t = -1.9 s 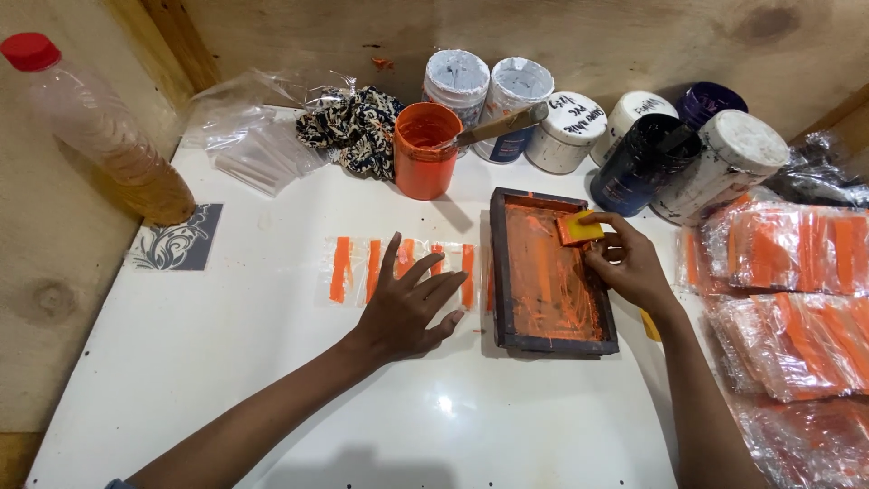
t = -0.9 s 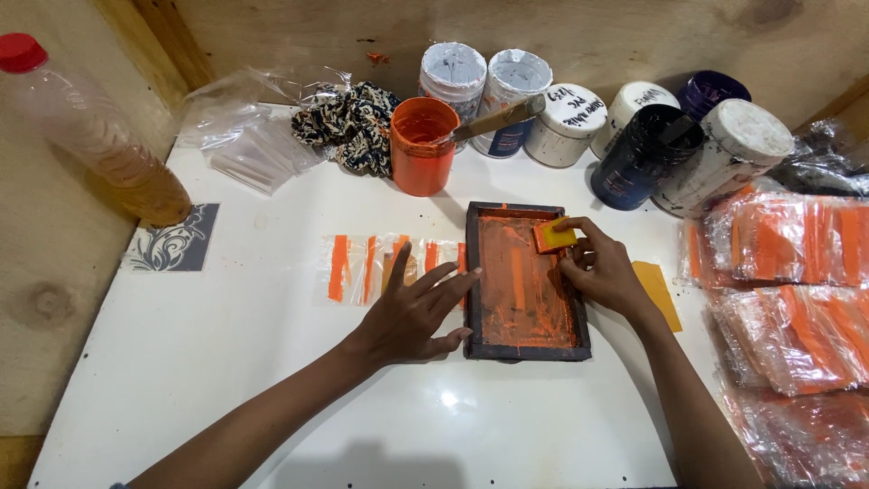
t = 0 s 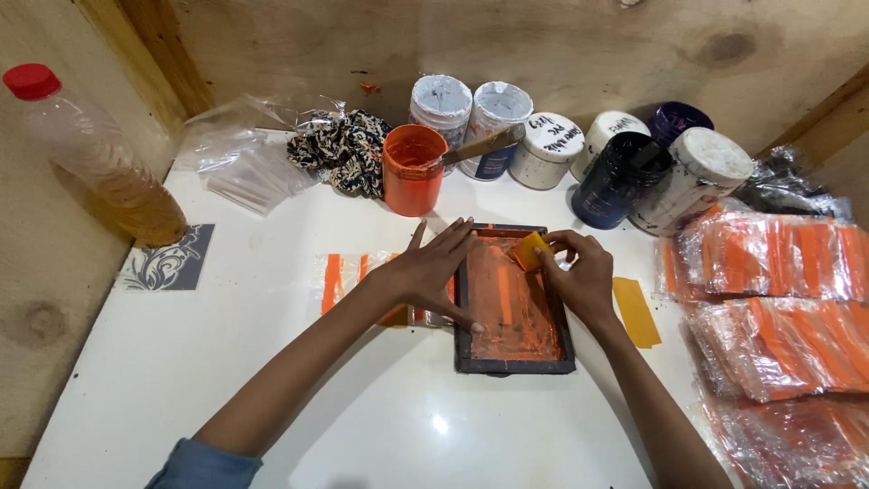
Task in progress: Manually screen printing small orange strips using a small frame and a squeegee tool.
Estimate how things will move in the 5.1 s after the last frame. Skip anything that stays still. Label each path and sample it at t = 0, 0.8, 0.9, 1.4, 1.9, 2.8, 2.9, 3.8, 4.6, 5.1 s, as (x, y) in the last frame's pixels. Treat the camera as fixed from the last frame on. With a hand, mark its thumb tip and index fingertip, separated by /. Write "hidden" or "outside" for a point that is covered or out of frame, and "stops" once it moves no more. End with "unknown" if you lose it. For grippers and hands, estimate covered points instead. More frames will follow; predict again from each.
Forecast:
small yellow squeegee: (530, 251) (512, 240) (510, 241) (507, 269) (503, 248) (499, 290) (500, 304) (509, 244) (500, 310) (524, 307)
right hand: (538, 248)/(544, 240) (529, 248)/(517, 238) (530, 246)/(514, 246) (517, 274)/(512, 275) (518, 250)/(511, 246) (516, 287)/(504, 293) (516, 301)/(505, 304) (511, 248)/(513, 245) (519, 304)/(506, 306) (552, 311)/(530, 302)

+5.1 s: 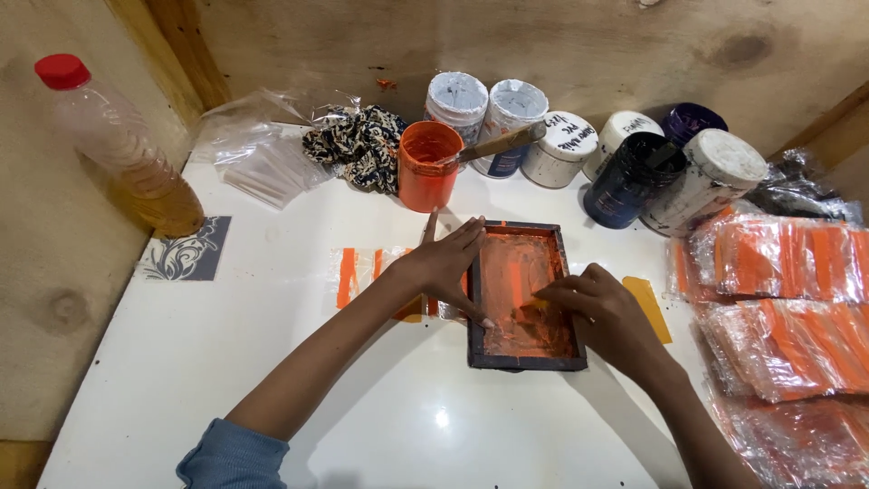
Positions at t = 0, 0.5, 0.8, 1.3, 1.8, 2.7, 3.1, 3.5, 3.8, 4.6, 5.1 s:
small yellow squeegee: (536, 302) (543, 293) (524, 310) (522, 315) (514, 274) (550, 247) (545, 247) (543, 248) (543, 248) (546, 245) (552, 245)
left hand: (492, 328)/(485, 234) (490, 329)/(486, 234) (491, 330)/(485, 234) (490, 330)/(485, 234) (492, 330)/(485, 233) (496, 331)/(487, 235) (402, 246)/(414, 221) (319, 263)/(321, 247) (320, 268)/(321, 262) (316, 274)/(314, 245) (318, 277)/(318, 252)
right hand: (564, 306)/(543, 297) (554, 290)/(539, 267) (535, 308)/(527, 286) (528, 311)/(526, 299) (518, 273)/(518, 261) (548, 241)/(572, 248) (559, 241)/(581, 248) (556, 274)/(553, 237) (556, 276)/(549, 243) (561, 273)/(552, 239) (565, 273)/(556, 237)

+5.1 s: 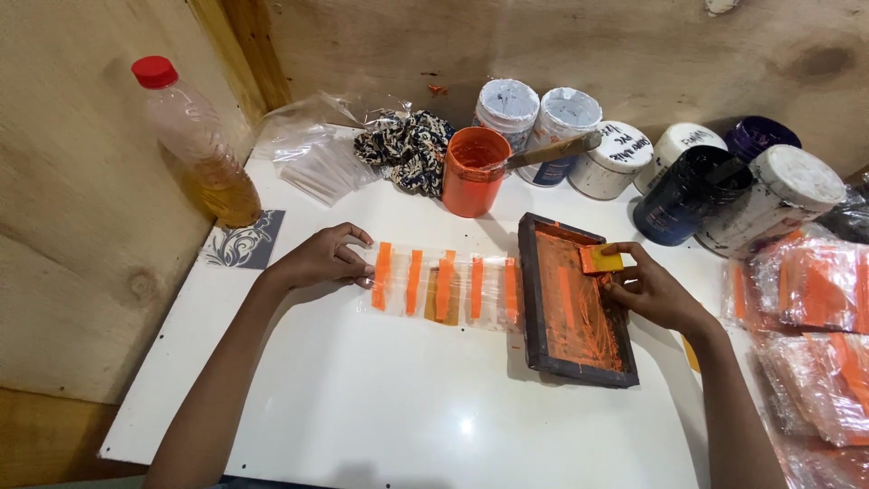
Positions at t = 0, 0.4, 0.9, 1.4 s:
clear plastic strip with orange stripes: (445, 285) (443, 285) (442, 286) (419, 290)
left hand: (369, 272)/(369, 248) (368, 274)/(368, 250) (367, 271)/(369, 251) (367, 269)/(358, 230)

